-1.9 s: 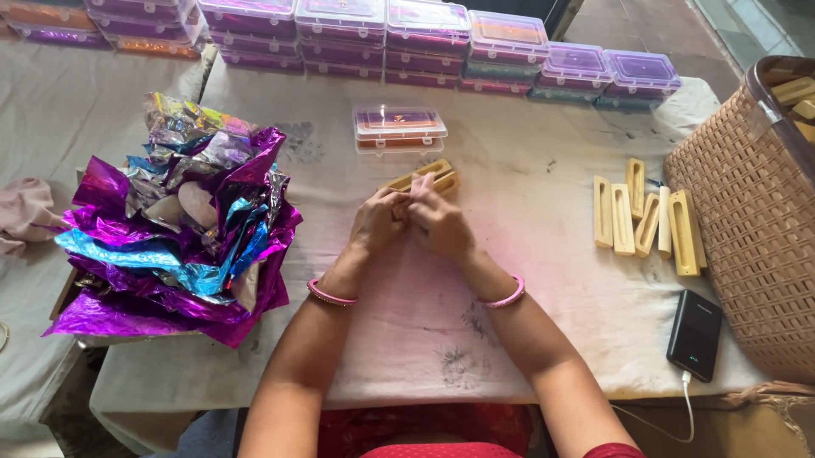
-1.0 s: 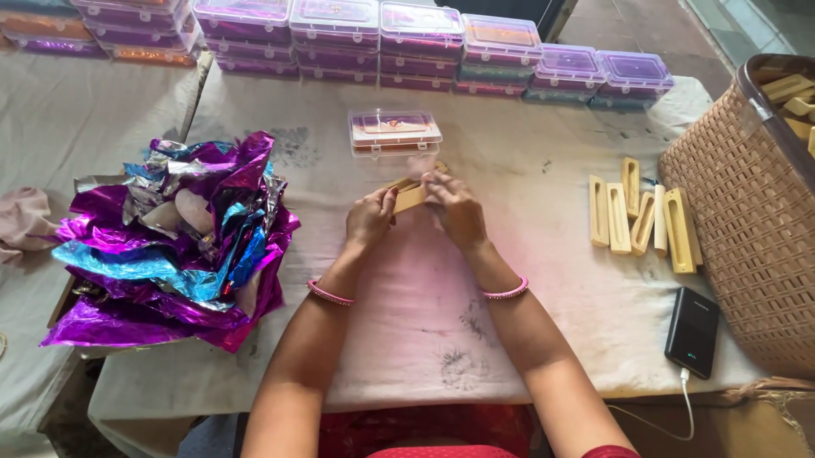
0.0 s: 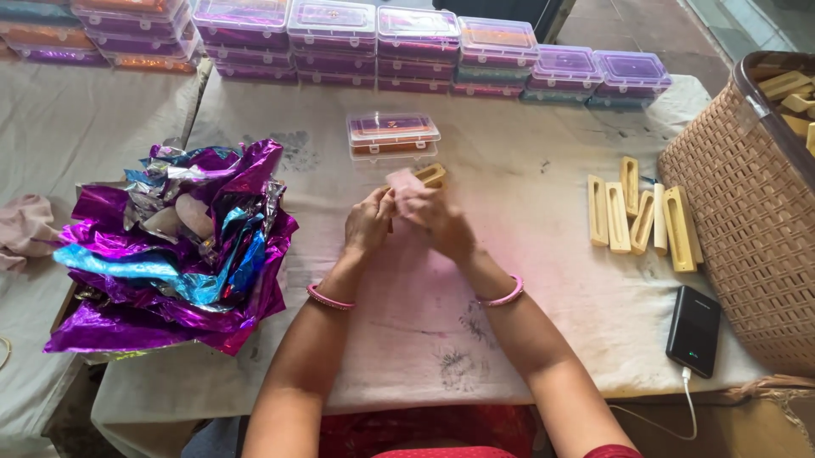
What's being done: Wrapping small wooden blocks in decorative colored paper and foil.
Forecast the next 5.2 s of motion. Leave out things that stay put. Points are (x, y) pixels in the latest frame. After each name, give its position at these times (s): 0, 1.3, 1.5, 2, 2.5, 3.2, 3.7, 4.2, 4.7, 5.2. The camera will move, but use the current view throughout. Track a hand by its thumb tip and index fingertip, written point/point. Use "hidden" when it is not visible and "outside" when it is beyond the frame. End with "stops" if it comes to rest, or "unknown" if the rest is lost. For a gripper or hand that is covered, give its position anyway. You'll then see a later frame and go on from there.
pair of slotted wooden blocks: (424, 182) (395, 197) (389, 198) (399, 200) (432, 193) (406, 193) (427, 192) (418, 199) (427, 199) (413, 205)
small pink wiping cloth: (404, 184) (420, 171) (425, 171) (422, 171) (414, 184) (432, 173) (401, 184) (445, 174) (452, 168) (429, 140)
left hand: (392, 189)/(395, 193) (380, 199)/(376, 194) (378, 203)/(362, 185) (402, 217)/(400, 179) (404, 215)/(402, 183) (394, 208)/(390, 181) (378, 197)/(385, 181) (412, 177)/(414, 172) (424, 187)/(421, 177) (403, 176)/(425, 180)
right hand: (410, 216)/(409, 205) (428, 190)/(423, 181) (421, 200)/(402, 189) (415, 206)/(408, 193) (396, 226)/(391, 216) (407, 213)/(397, 198) (395, 222)/(380, 205) (428, 198)/(430, 176) (439, 185)/(439, 169) (413, 203)/(416, 167)

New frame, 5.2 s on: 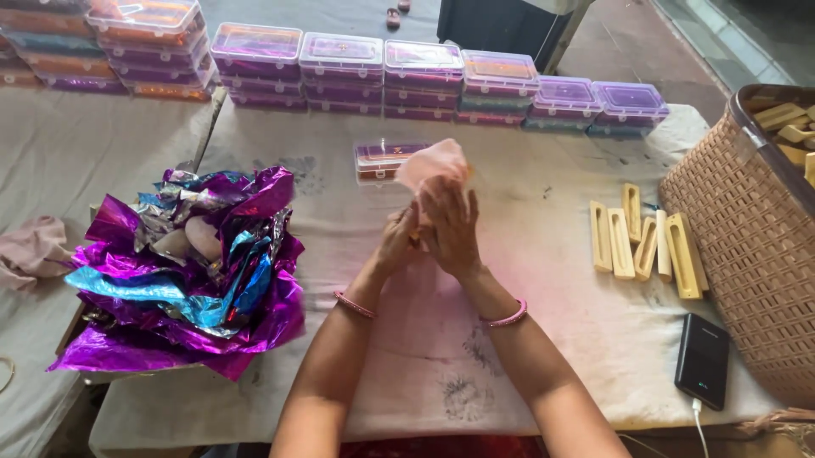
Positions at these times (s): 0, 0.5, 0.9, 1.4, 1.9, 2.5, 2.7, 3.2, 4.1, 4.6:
pair of slotted wooden blocks: (418, 229) (440, 199) (448, 214) (450, 217) (428, 230) (458, 221) (422, 228) (447, 220) (422, 223) (427, 221)
small pink wiping cloth: (433, 167) (457, 213) (462, 231) (463, 233) (449, 206) (438, 207) (434, 208) (425, 209) (452, 239) (432, 210)
left hand: (407, 200)/(429, 205) (415, 203)/(432, 197) (433, 215)/(439, 209) (433, 222)/(424, 220) (440, 242)/(432, 205) (426, 237)/(414, 188) (417, 239)/(414, 185) (417, 235)/(408, 186) stops
right hand: (417, 227)/(421, 192) (452, 215)/(455, 207) (486, 194)/(489, 186) (488, 195)/(494, 190) (439, 215)/(450, 198) (413, 238)/(413, 212) (424, 227)/(426, 208) (410, 236)/(406, 221) (451, 218)/(450, 208) (424, 222)/(425, 214)

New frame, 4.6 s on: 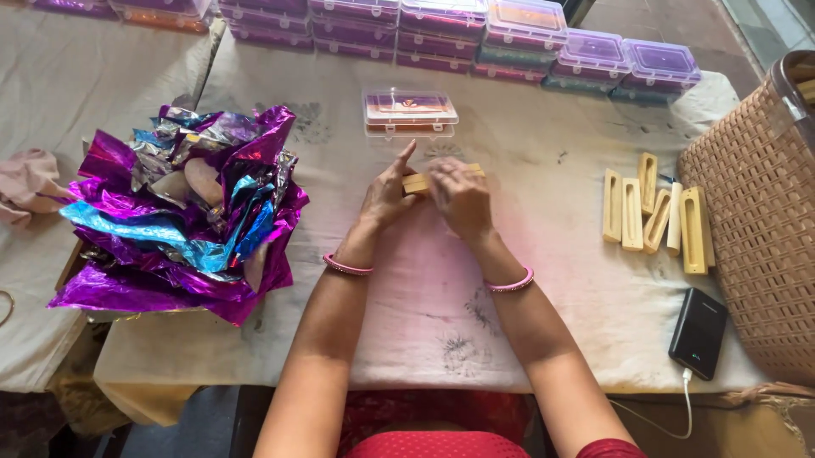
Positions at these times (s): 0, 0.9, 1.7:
pair of slotted wooden blocks: (436, 179) (447, 166) (422, 156)
small pink wiping cloth: (442, 168) (464, 193) (445, 163)
left hand: (422, 197)/(412, 139) (432, 186)/(433, 158) (419, 159)/(423, 139)
right hand: (433, 180)/(434, 171) (477, 160)/(474, 151) (429, 186)/(433, 163)

